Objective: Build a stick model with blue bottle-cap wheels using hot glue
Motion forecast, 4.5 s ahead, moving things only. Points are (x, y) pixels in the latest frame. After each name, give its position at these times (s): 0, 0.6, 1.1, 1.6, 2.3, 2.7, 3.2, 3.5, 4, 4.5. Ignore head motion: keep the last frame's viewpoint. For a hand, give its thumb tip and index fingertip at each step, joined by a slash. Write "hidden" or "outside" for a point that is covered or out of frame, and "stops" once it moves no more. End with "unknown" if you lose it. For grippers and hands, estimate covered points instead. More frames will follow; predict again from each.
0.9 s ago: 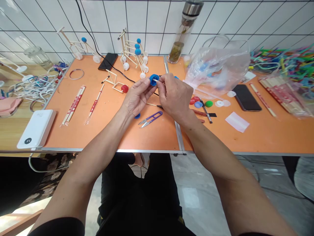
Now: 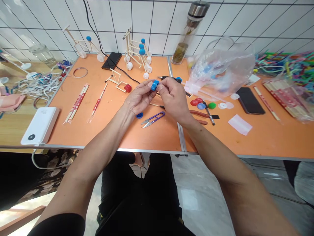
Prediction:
blue bottle cap: (155, 85) (155, 86) (157, 86) (160, 83) (149, 74) (139, 75) (142, 76) (149, 80) (157, 83) (146, 77)
purple thread snips: (154, 119) (154, 119) (154, 119) (154, 119) (154, 119) (152, 119) (154, 115) (167, 81) (172, 79) (168, 77)
left hand: (152, 83)/(153, 78) (153, 83)/(153, 82) (155, 83)/(154, 82) (166, 86)/(160, 77) (151, 75)/(149, 70) (135, 73)/(136, 68) (140, 74)/(137, 70) (153, 82)/(147, 69) (161, 89)/(157, 73) (145, 71)/(146, 72)
right hand: (157, 84)/(158, 91) (156, 82)/(156, 91) (156, 80)/(160, 91) (162, 80)/(161, 87) (152, 92)/(155, 96) (153, 117)/(154, 116) (156, 117)/(161, 116) (157, 87)/(169, 86) (156, 80)/(166, 86) (158, 76)/(152, 78)

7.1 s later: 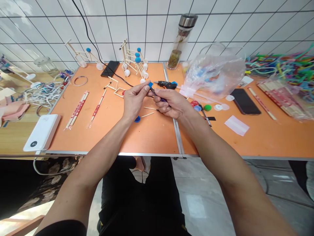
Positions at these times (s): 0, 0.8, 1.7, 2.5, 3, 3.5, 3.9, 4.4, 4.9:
blue bottle cap: (150, 85) (150, 85) (148, 85) hidden hidden hidden hidden (144, 99) (150, 96)
purple thread snips: (158, 96) (155, 93) hidden (170, 77) (169, 79) (168, 78) (169, 79) (153, 94) (157, 96)
left hand: (151, 85)/(151, 83) (151, 84)/(151, 83) (147, 82)/(144, 83) (159, 89)/(157, 90) (171, 96)/(166, 97) (175, 99)/(168, 96) (174, 97)/(168, 100) (143, 77)/(148, 89) (148, 88)/(150, 92)

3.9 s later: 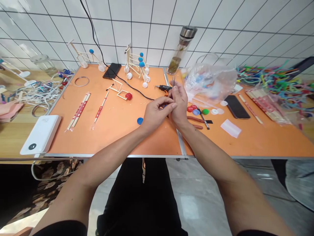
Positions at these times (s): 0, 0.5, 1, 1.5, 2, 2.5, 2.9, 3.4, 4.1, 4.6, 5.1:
blue bottle cap: hidden (148, 101) (154, 99) (152, 96) (147, 91) (151, 92) (152, 92) (154, 90) (155, 91) stops
purple thread snips: (174, 84) (161, 98) (164, 99) (165, 93) (160, 94) (160, 94) (159, 94) (159, 94) (158, 95) (162, 92) (162, 95)
left hand: (181, 101)/(173, 103) (149, 81)/(153, 92) (153, 91)/(155, 95) (151, 94)/(151, 94) (144, 90)/(145, 90) (146, 92)/(149, 88) (149, 91)/(149, 91) (155, 87)/(152, 88) (157, 89)/(153, 89) (160, 90)/(155, 88) (159, 88)/(149, 93)
right hand: (174, 84)/(168, 82) (150, 100)/(149, 92) (155, 99)/(155, 103) (157, 95)/(155, 95) (158, 95)/(154, 92) (160, 98)/(157, 96) (160, 98)/(157, 98) (159, 97)/(156, 97) (158, 98)/(154, 100) (158, 94)/(156, 99) (157, 94)/(156, 100)

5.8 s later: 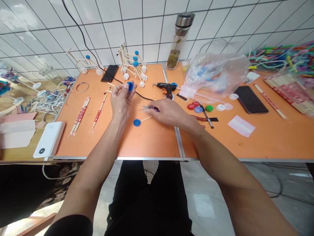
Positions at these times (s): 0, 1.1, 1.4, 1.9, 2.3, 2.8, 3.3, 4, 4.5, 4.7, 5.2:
blue bottle cap: (130, 87) (131, 87) (131, 88) (132, 88) (132, 87) (132, 87) (131, 87) (130, 86) (130, 87) (131, 87) (142, 90)
purple thread snips: (153, 108) (153, 128) stops
short wooden stick: (146, 119) (146, 119) (146, 118) (150, 113) (150, 113) (145, 113) stops
short wooden stick: (148, 111) (148, 111) (148, 111) (148, 111) (148, 111) (148, 111) (148, 111) (146, 112) (144, 111) (146, 104) (146, 94)
left hand: (129, 81)/(126, 88) (123, 78)/(128, 82) (125, 81)/(128, 85) (125, 81)/(129, 80) (125, 82)/(129, 80) (127, 83)/(129, 84) (124, 82)/(129, 81) (124, 81)/(127, 80) (124, 83)/(127, 84) (125, 82)/(127, 81) (137, 87)/(140, 84)
right hand: (148, 110)/(152, 115) (154, 112)/(152, 114) (151, 114)/(152, 117) (155, 106)/(155, 110) (158, 104)/(154, 105) (150, 110)/(150, 113) (150, 106)/(150, 107) (154, 107)/(153, 110) (151, 109)/(151, 110) (154, 103)/(150, 104) (152, 96)/(150, 96)

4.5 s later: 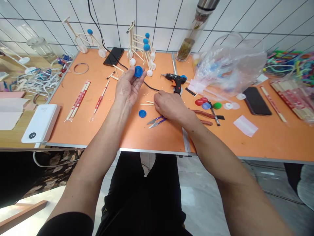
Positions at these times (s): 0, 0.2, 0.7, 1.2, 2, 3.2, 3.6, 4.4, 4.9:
blue bottle cap: (138, 71) (139, 72) (152, 77) (155, 79) (160, 78) (161, 79) stops
short wooden stick: (151, 102) (155, 92) (165, 78) (166, 79) (167, 81) (166, 82) stops
left hand: (132, 66)/(136, 67) (134, 65)/(136, 64) (147, 73)/(150, 69) (151, 72)/(152, 74) (160, 74)/(159, 78) (161, 76)/(161, 78) (164, 78)/(162, 80) (165, 79)/(163, 82) (165, 78)/(164, 82)
right hand: (158, 100)/(157, 101) (163, 93)/(158, 94) (164, 84)/(160, 85) (163, 85)/(161, 85) (163, 83)/(161, 89) (161, 80)/(161, 90) (162, 83)/(164, 91) (162, 86)/(163, 92) (162, 84)/(164, 92)

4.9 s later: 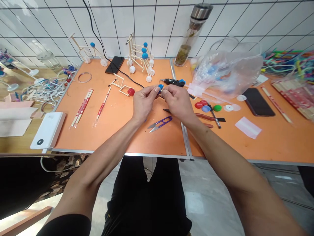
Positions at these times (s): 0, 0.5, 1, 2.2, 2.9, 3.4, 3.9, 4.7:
blue bottle cap: (161, 87) (162, 86) (162, 87) (152, 82) (149, 83) (144, 80) (161, 87) (158, 84)
purple thread snips: (161, 123) (161, 123) (161, 123) (161, 123) (159, 124) (159, 126) (163, 111) (172, 78)
short wooden stick: (162, 91) (163, 91) hidden (165, 85) (158, 112) stops
left hand: (163, 85)/(162, 88) (162, 86)/(163, 86) (163, 88)/(160, 82) (150, 81)/(154, 80) (147, 83)/(147, 75) (144, 77)/(141, 69) (164, 87)/(158, 76) (162, 88)/(157, 87)
right hand: (160, 89)/(163, 97) (159, 88)/(163, 96) (159, 85)/(164, 97) (160, 86)/(163, 90) (161, 118)/(161, 118) (164, 125)/(167, 126) unknown

